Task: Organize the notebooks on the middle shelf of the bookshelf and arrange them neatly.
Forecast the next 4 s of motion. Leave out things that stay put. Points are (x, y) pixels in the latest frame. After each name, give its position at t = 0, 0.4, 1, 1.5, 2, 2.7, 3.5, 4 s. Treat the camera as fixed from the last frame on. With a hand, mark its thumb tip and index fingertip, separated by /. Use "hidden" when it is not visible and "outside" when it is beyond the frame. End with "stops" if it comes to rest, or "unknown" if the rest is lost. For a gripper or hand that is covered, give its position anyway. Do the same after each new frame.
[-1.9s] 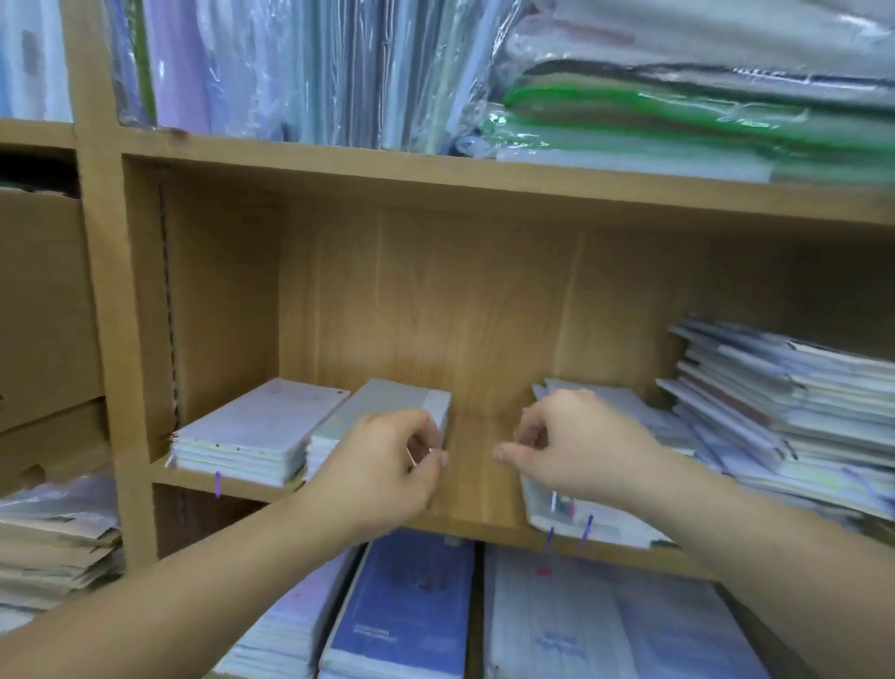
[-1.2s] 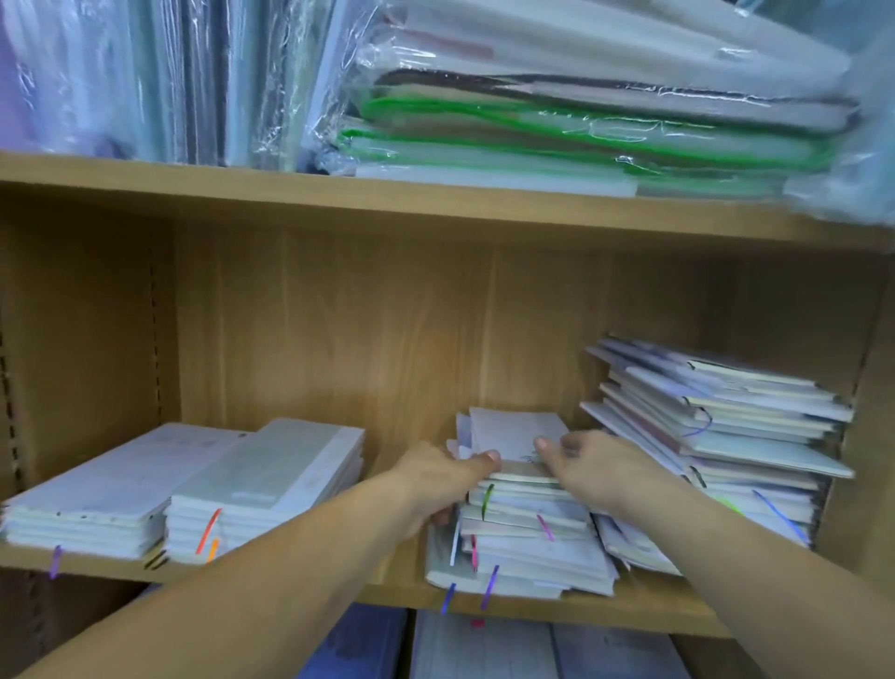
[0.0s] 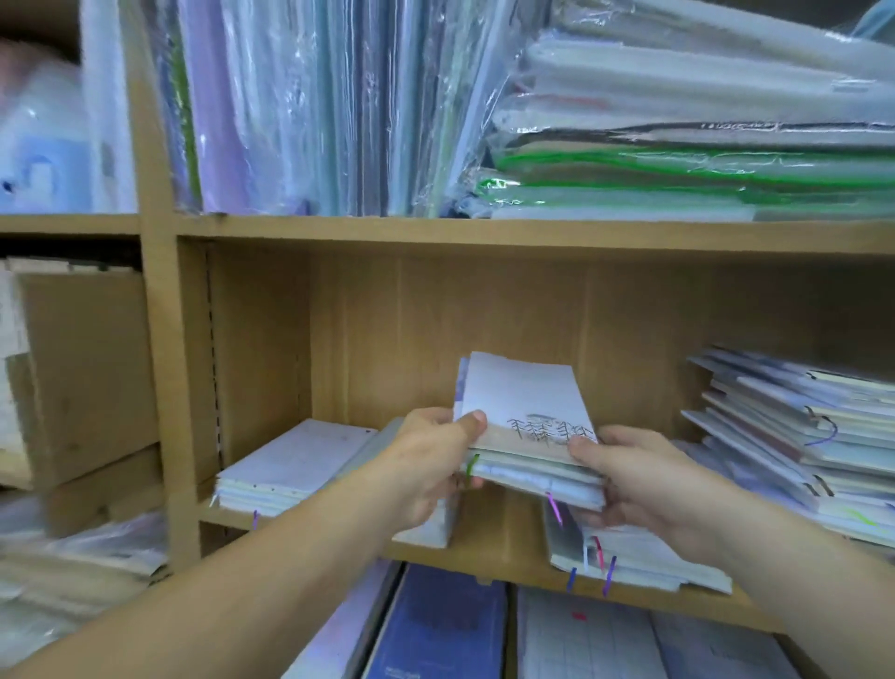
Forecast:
white notebook bunch with brown band and sketch: (527, 423) (353, 410) (287, 438) (270, 443) (281, 440) (285, 438) stops
left hand: (483, 418)/(483, 433) (304, 400)/(308, 424) (241, 420)/(233, 448) (208, 503)/(213, 489) (237, 487)/(226, 482) (234, 466)/(219, 466) (232, 481)/(220, 469) (238, 469)/(222, 463)
right hand: (565, 445)/(563, 456) (365, 427)/(378, 430) (297, 439)/(315, 439) (243, 514)/(289, 496) (271, 489)/(302, 494) (290, 469)/(307, 487) (285, 488)/(300, 499) (301, 464)/(299, 480)

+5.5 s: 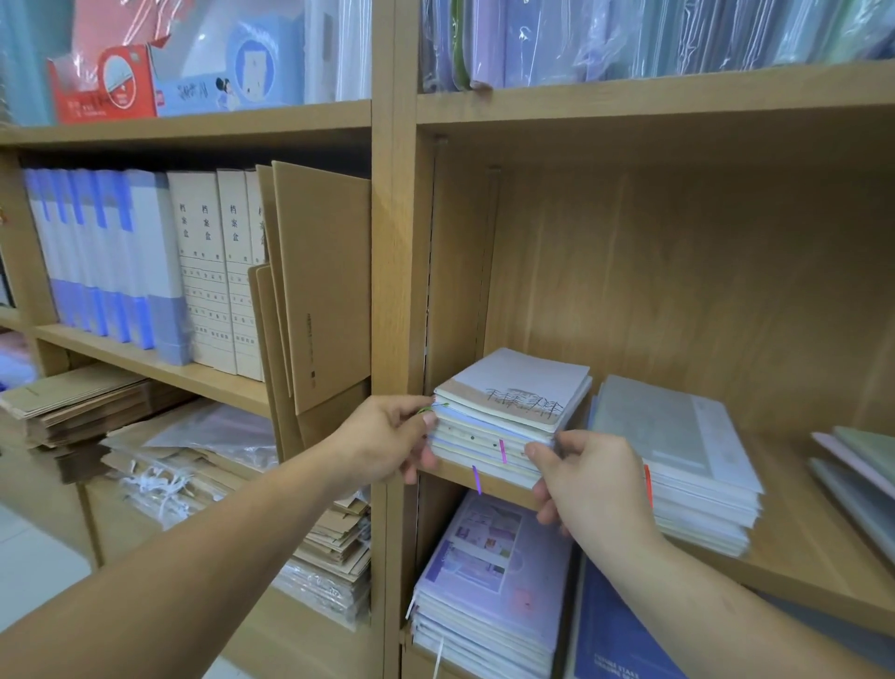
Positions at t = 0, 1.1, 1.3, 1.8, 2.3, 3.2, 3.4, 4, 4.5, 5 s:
notebook stack with green floral cover: (860, 483) (860, 483) (860, 483) (860, 483) outside outside outside outside outside outside
left hand: (434, 411)/(451, 415) (451, 418)/(429, 424) (447, 418)/(420, 427) outside/(863, 500) outside outside outside outside outside/(892, 564) outside
right hand: (533, 445)/(534, 450) (524, 434)/(556, 452) (528, 434)/(553, 452) outside outside outside outside outside outside outside

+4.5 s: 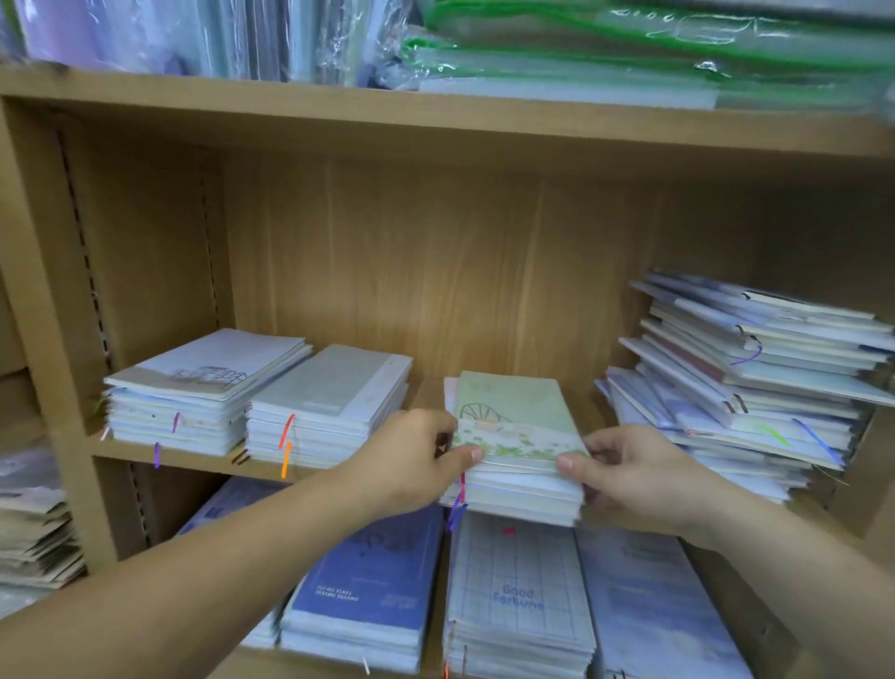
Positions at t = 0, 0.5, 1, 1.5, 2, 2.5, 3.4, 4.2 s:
notebook stack with green floral cover: (515, 442) (512, 440) (509, 440) (514, 442) (519, 450) (516, 449) (497, 436) (467, 420)
left hand: (485, 446)/(454, 455) (489, 469)/(477, 457) (488, 462)/(461, 458) (477, 480)/(476, 470) (477, 496)/(455, 486) (474, 480)/(438, 499) (451, 483)/(414, 493) (416, 467)/(401, 486)
right hand: (558, 461)/(570, 479) (560, 444)/(573, 470) (549, 468)/(559, 424) (546, 496)/(548, 478) (545, 503)/(585, 509) (541, 487)/(582, 512) (522, 518)/(569, 520) (486, 491)/(539, 500)

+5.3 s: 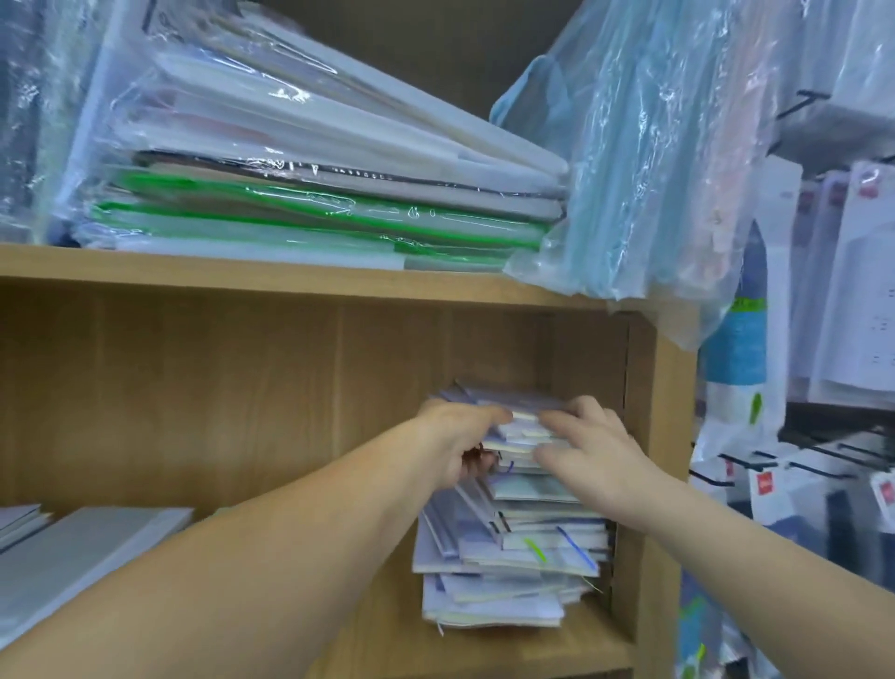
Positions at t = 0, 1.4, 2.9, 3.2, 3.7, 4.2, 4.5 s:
notebook bunch with lavender patterned cover: (503, 420) (239, 528) (231, 546) (236, 544) (259, 539) (252, 542) (244, 540)
left hand: (516, 412)/(495, 425) (189, 544)/(165, 560) (140, 613)/(128, 587) (145, 617)/(143, 576) (165, 613)/(182, 544) (97, 674)/(135, 583) (104, 660)/(155, 545)
right hand: (540, 441)/(533, 423) (279, 515)/(280, 523) (228, 605)/(287, 538) (238, 591)/(301, 530) (240, 627)/(305, 543) (224, 623)/(302, 521) (214, 622)/(278, 524)

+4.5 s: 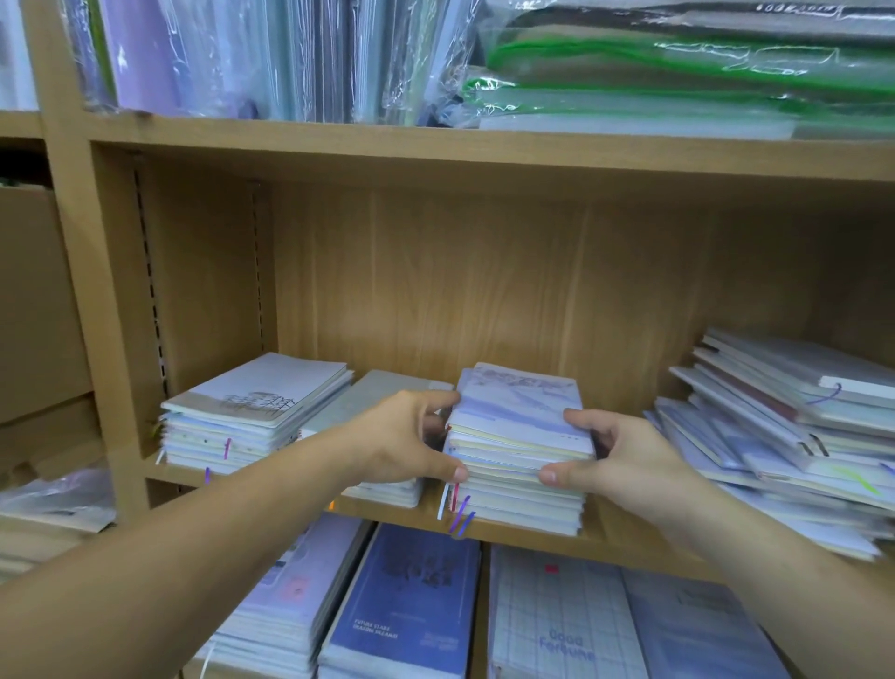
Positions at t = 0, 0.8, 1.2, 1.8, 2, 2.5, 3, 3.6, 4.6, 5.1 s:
grey and pale blue notebook bunch: (808, 378) (808, 378) (808, 378) (808, 378) (808, 378) (808, 378) (808, 378) (859, 374) (803, 392) (597, 381)
left hand: (452, 480)/(462, 406) (471, 481)/(451, 437) (479, 474)/(443, 459) (481, 472)/(442, 455) (476, 472)/(445, 452) (485, 439)/(445, 436) (749, 414)/(714, 412) (880, 369)/(820, 389) (747, 379)/(735, 390) (565, 363)/(536, 365)
right hand: (541, 472)/(561, 407) (561, 494)/(586, 452) (554, 503)/(563, 477) (559, 488)/(612, 493) (550, 478)/(592, 476) (548, 467)/(592, 473) (814, 373)/(847, 402) outside/(880, 367) (864, 402)/(855, 377) (688, 393)/(682, 370)

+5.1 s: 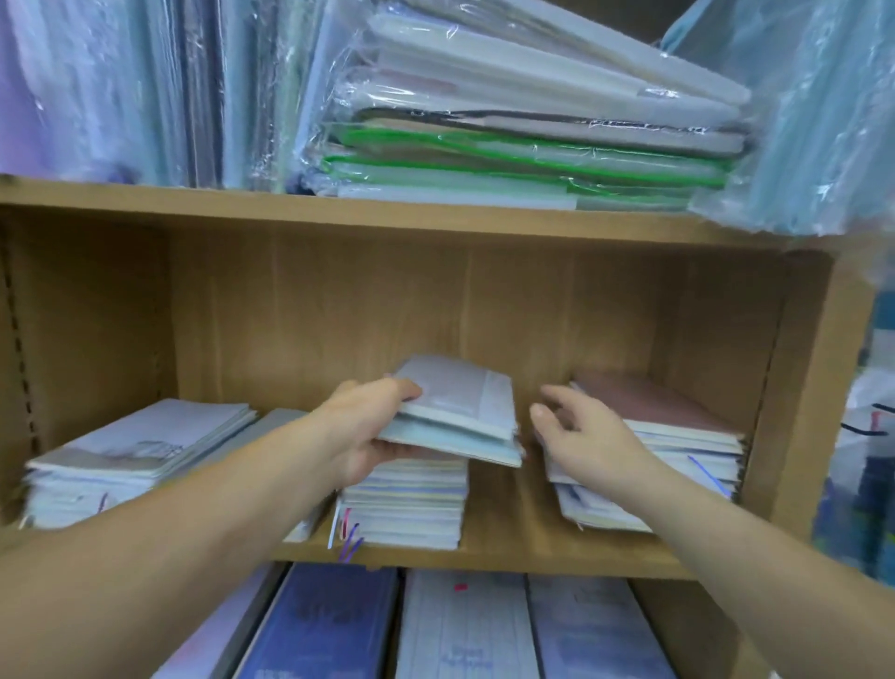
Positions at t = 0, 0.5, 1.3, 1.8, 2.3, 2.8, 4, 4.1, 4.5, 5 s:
grey and pale blue notebook bunch: (454, 407) (477, 438) (421, 395) (267, 412) (238, 413) (226, 441) (219, 433) (222, 433) (218, 439) (232, 439)
left hand: (427, 393)/(409, 396) (451, 425)/(434, 425) (384, 387)/(384, 398) (229, 398)/(236, 422) (219, 400)/(212, 424) (195, 505)/(202, 474) (196, 486)/(156, 480) (192, 488)/(177, 475) (190, 491)/(164, 482) (195, 478)/(175, 497)
right hand: (530, 412)/(533, 391) (575, 496)/(586, 497) (460, 378)/(454, 405) (260, 457)/(282, 419) (207, 478)/(272, 437) (245, 514)/(280, 478) (218, 483)/(264, 476) (207, 498)/(256, 477) (238, 494)/(284, 513) (255, 488)/(288, 514)

